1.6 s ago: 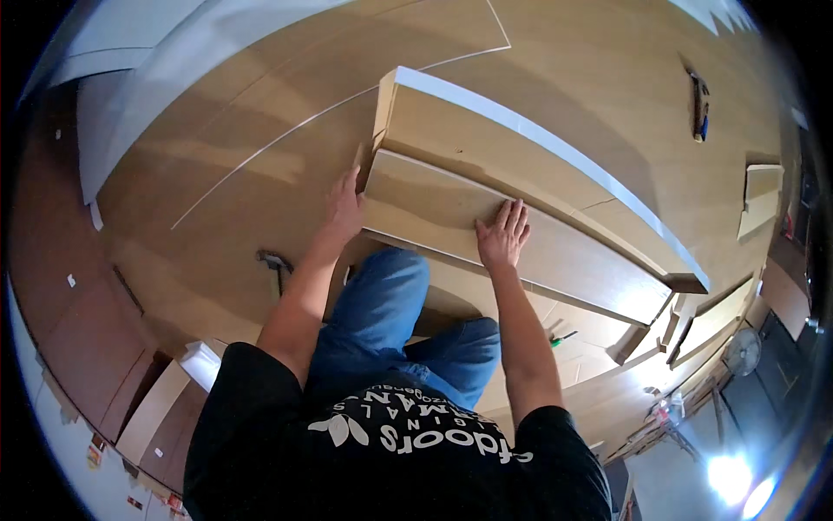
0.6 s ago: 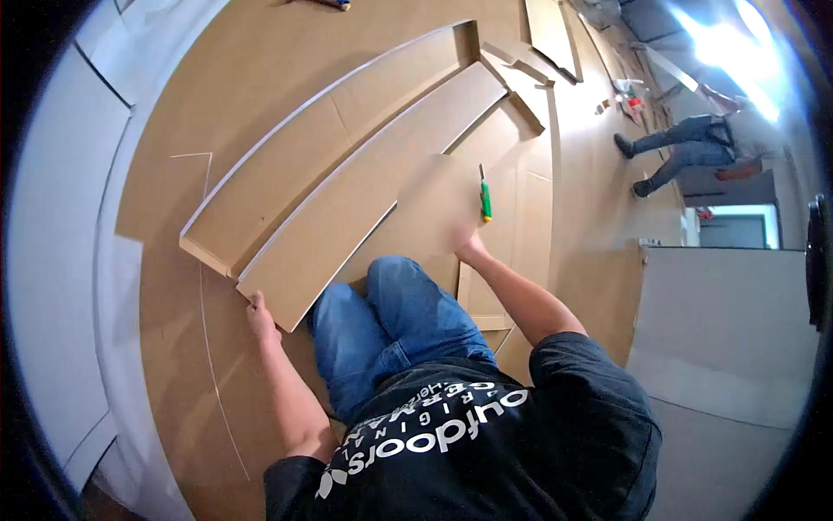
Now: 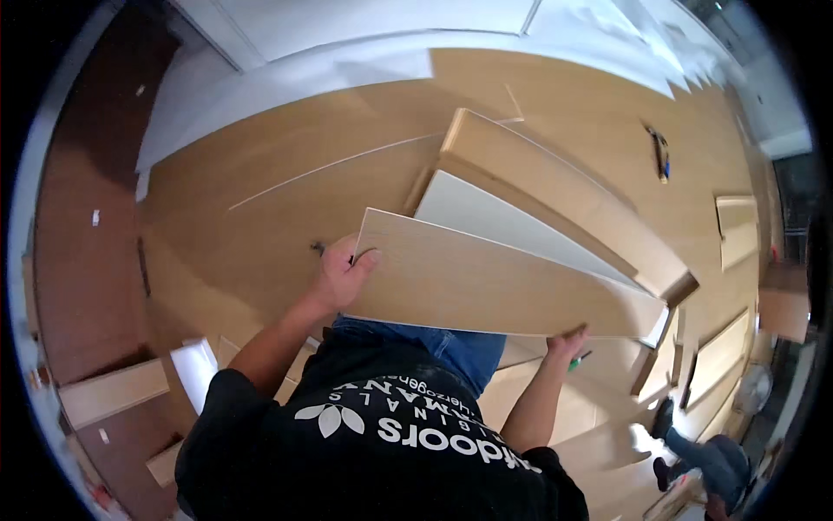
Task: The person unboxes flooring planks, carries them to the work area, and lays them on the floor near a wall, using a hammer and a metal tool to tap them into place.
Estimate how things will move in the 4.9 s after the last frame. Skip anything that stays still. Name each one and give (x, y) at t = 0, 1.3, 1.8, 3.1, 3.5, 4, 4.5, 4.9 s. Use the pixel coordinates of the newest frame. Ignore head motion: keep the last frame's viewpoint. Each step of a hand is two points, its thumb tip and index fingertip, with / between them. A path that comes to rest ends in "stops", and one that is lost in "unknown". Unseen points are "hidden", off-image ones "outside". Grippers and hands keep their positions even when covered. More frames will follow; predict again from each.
light oak flooring plank: (508, 287) (243, 159) (262, 133) (328, 70) (341, 76) (327, 72) (299, 79) (299, 79)

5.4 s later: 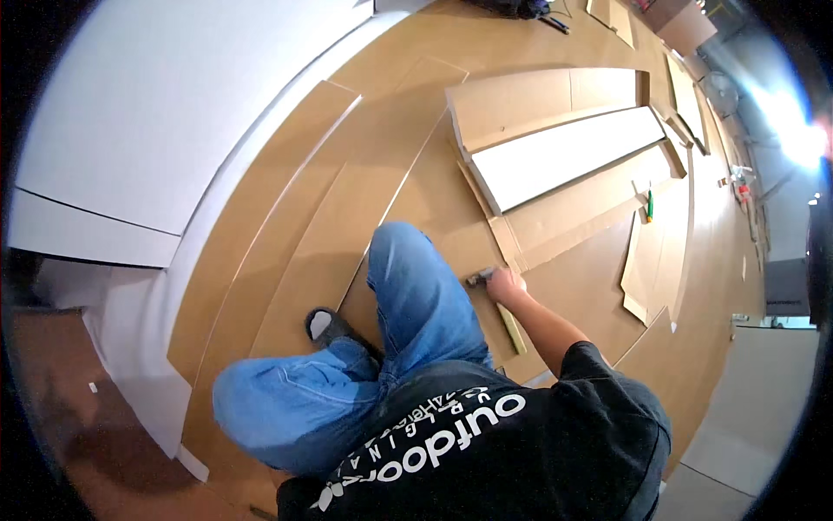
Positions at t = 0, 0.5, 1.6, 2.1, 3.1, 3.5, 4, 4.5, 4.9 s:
light oak flooring plank: (234, 221) (234, 221) (234, 221) (234, 221) (234, 221) (255, 210) (256, 210) (260, 202) (261, 199)
light oak flooring plank: (336, 228) (326, 189) (476, 153) (523, 142) stops
claw hammer with yellowish handle: (502, 306) (496, 289) stops
left hand: (275, 362)/(282, 365) (178, 328)/(193, 323) (344, 172)/(345, 171) (201, 349)/(210, 344) (236, 310)/(239, 314) (212, 283)/(202, 280) (215, 280)/(208, 287) (205, 271)/(205, 285) (200, 270)/(199, 283)
right hand: (489, 281)/(494, 278) (391, 147)/(383, 155) (437, 193)/(428, 193) (472, 242)/(470, 253) (337, 275)/(349, 277) (331, 259)/(346, 275) (335, 268)/(350, 284) (307, 187)/(308, 200) (307, 190)/(312, 204)

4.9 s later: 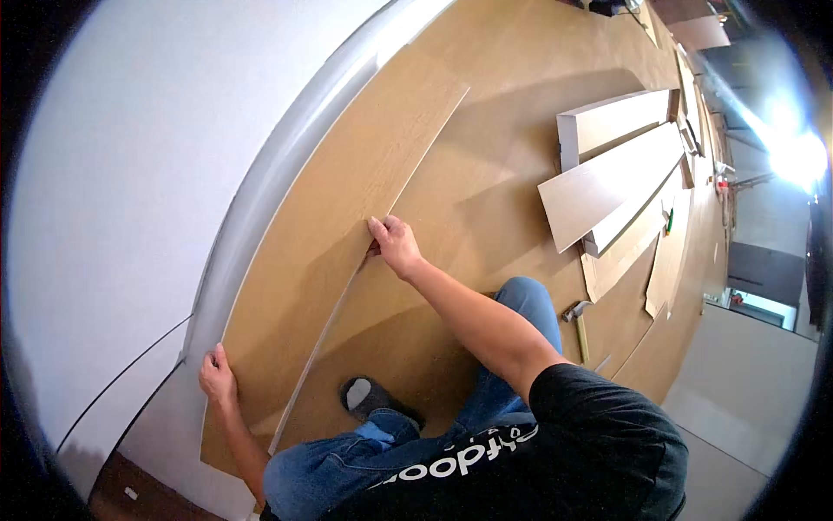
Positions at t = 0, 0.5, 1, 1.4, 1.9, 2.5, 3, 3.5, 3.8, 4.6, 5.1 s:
light oak flooring plank: (312, 247) (308, 242) (317, 238) (315, 242) (318, 233) (302, 267) (294, 287) (293, 292) (290, 280) (315, 230) (322, 218)
left hand: (217, 345)/(217, 358) (218, 349)/(217, 361) (217, 353)/(218, 367) (218, 357)/(219, 371) (220, 357)/(223, 367) (228, 354)/(230, 367) (230, 337)/(231, 346) (235, 317)/(239, 319) (230, 317)/(235, 318) (224, 352)/(228, 359) (225, 353)/(232, 364)
right hand: (369, 219)/(371, 234) (363, 225)/(367, 238) (368, 226)/(371, 242) (369, 227)/(372, 243) (374, 222)/(376, 243) (370, 234)/(384, 250) (373, 221)/(389, 235) (377, 196)/(394, 206) (375, 208)/(394, 210) (364, 233)/(372, 252) (371, 235)/(383, 249)

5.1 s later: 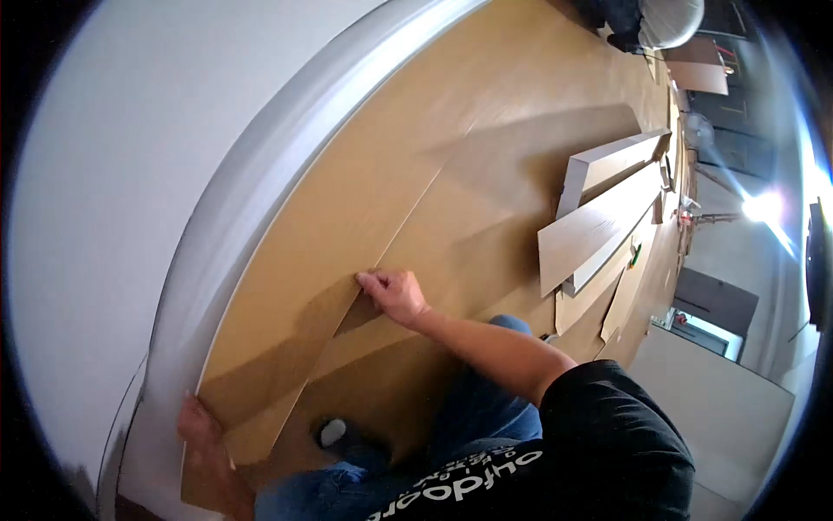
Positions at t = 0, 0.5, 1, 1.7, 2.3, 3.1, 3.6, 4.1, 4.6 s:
light oak flooring plank: (306, 254) (269, 321) (253, 335) (247, 342) (255, 352) (239, 334) (196, 188) stops
claw hammer with yellowish handle: (551, 339) (551, 339) (551, 339) (551, 339) (551, 339) (551, 339) (551, 339) (531, 354) (526, 349)
left hand: (187, 392)/(194, 399) (186, 369)/(186, 369) (187, 357)/(186, 352) (190, 337)/(197, 340) (193, 374)/(190, 381) (208, 341)/(207, 337) (152, 371)/(155, 372) (285, 445)/(292, 443) (416, 419)/(413, 421)
right hand: (360, 276)/(369, 289) (359, 257)/(374, 273) (362, 235)/(371, 245) (351, 289)/(350, 265) (322, 369)/(303, 344) (462, 328)/(464, 304) (523, 371)/(534, 359) (523, 354)/(526, 348) (520, 359)/(525, 351)

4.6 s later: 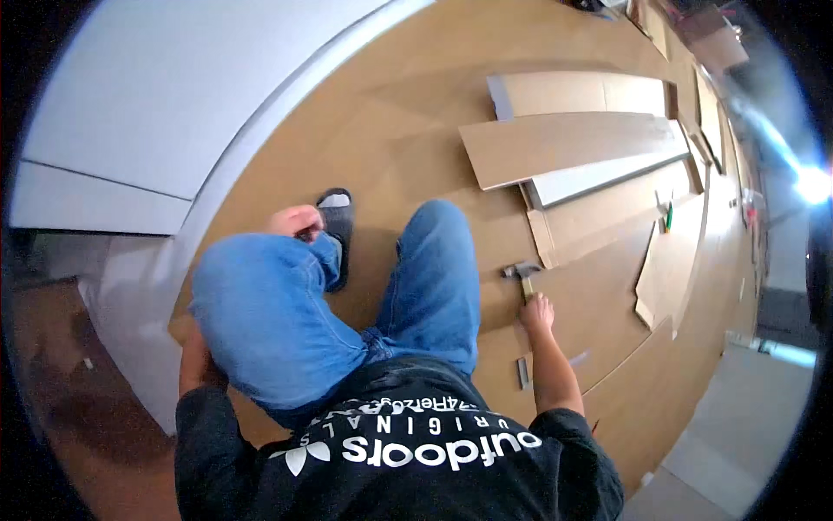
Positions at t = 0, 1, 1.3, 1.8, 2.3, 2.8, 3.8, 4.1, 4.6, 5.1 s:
claw hammer with yellowish handle: (527, 287) hidden hidden hidden hidden (515, 166) (525, 278) (525, 278) hidden hidden
flat dark metal pull bar: (167, 364) (167, 364) (167, 364) (243, 486) outside (257, 473) (264, 171) (359, 138) (378, 77) (362, 77)
left hand: (313, 214)/(316, 227) (235, 338)/(249, 333) (271, 401)/(277, 401) (294, 489)/(298, 504) (295, 496)/(287, 508) (297, 473)/(292, 478) (180, 126)/(179, 134) (331, 84)/(336, 95) (333, 92)/(321, 90) (334, 84)/(325, 80)
right hand: (526, 304)/(533, 297) (492, 242)/(505, 224) (420, 185)/(426, 162) (353, 156)/(356, 136) (382, 136)/(386, 123) (453, 155)/(464, 152) (344, 222)/(352, 173) (402, 203)/(417, 166) (428, 135)/(432, 108) (405, 122)/(408, 102)

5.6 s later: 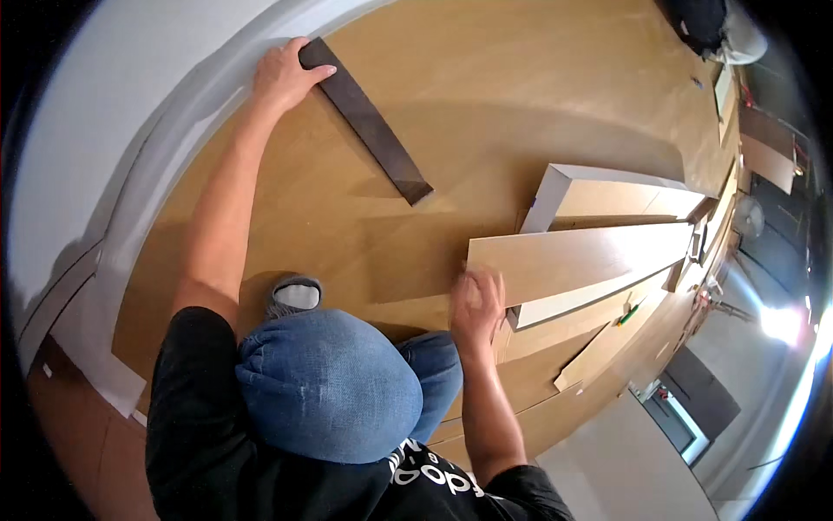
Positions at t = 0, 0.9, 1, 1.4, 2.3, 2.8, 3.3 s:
claw hammer with yellowish handle: hidden (507, 367) (525, 335) (477, 157) (464, 152) (459, 144) (461, 140)
left hand: (330, 69)/(304, 40) (330, 98)/(317, 33) (329, 98)/(316, 32) (324, 91)/(317, 30) (320, 96)/(314, 33) (318, 95)/(313, 33) (325, 103)/(311, 37)
right hand: (467, 282)/(471, 270) (501, 362)/(513, 355) (521, 333)/(540, 320) (458, 164)/(446, 136) (446, 162)/(425, 146) (445, 162)/(424, 146) (449, 154)/(428, 138)

